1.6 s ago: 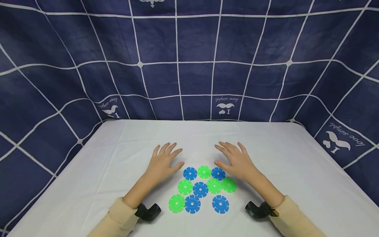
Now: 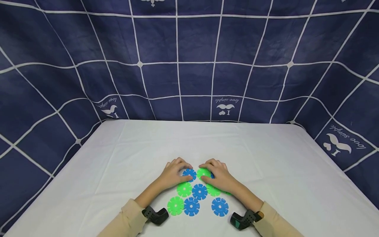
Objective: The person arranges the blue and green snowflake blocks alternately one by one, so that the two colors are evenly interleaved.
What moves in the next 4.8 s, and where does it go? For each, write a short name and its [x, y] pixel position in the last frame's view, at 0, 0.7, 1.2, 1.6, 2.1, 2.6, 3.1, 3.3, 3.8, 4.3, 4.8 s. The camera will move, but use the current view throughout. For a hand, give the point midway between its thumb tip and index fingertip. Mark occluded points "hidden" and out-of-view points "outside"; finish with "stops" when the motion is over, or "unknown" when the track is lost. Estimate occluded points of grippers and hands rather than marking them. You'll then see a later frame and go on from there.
blue snowflake block: [189, 175] [188, 171] [187, 167] [175, 159] [161, 160] [159, 162] stops
green snowflake block: [204, 174] [204, 171] [206, 169] [206, 170] [206, 170] [206, 170] [206, 171] [206, 171] [208, 169] [208, 169] [205, 165]
left hand: [191, 176] [189, 172] [187, 165] [175, 157] [161, 159] [158, 162] stops
right hand: [198, 174] [199, 173] [201, 168] [201, 169] [201, 169] [201, 169] [201, 169] [201, 169] [203, 168] [204, 169] [201, 164]

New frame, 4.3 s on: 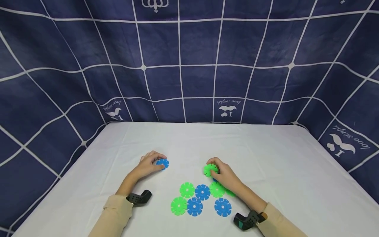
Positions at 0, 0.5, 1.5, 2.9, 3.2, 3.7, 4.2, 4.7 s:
green snowflake block: [211, 170] [208, 166] [182, 162] stops
right hand: [207, 170] [203, 164] [179, 160] [176, 164] [176, 163] [179, 168] [191, 182] [216, 175]

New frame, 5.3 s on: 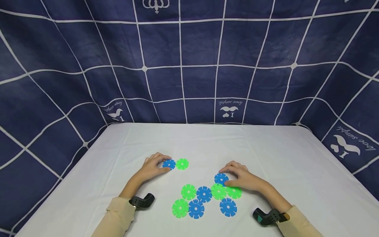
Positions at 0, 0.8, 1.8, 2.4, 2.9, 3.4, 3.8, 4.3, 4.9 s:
blue snowflake block: [221, 179] [222, 178] [222, 173] [222, 170] [213, 164] [201, 158] [196, 162] stops
right hand: [220, 180] [220, 179] [221, 172] [220, 168] [211, 162] [199, 157] [193, 161] [194, 164] [191, 165]

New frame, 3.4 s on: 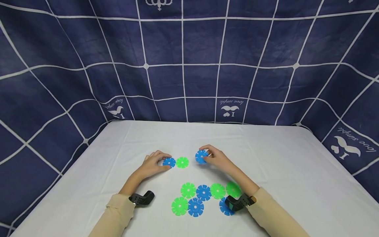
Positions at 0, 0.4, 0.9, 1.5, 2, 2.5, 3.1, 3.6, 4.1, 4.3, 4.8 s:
blue snowflake block: [202, 157] [197, 161] stops
right hand: [199, 156] [193, 159] [194, 162] [192, 163] [191, 164] [191, 163] [190, 183] [189, 191] [186, 192] [187, 193] [189, 189]

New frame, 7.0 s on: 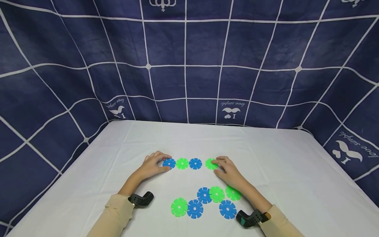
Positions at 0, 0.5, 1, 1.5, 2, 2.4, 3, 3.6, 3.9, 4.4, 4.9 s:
right hand: [211, 168] [211, 169] [210, 170] [209, 170] [209, 171] [209, 171] [208, 171] [208, 169] [205, 182] [200, 199] [197, 198]

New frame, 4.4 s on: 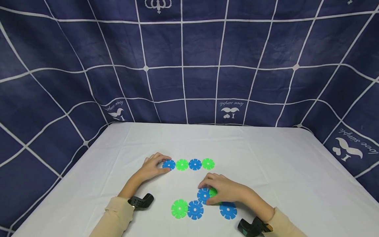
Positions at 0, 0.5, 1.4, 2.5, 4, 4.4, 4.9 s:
blue snowflake block: [204, 196] [201, 195] [208, 175] [228, 156] [222, 163] stops
right hand: [199, 200] [196, 199] [204, 174] [226, 158] [220, 166] stops

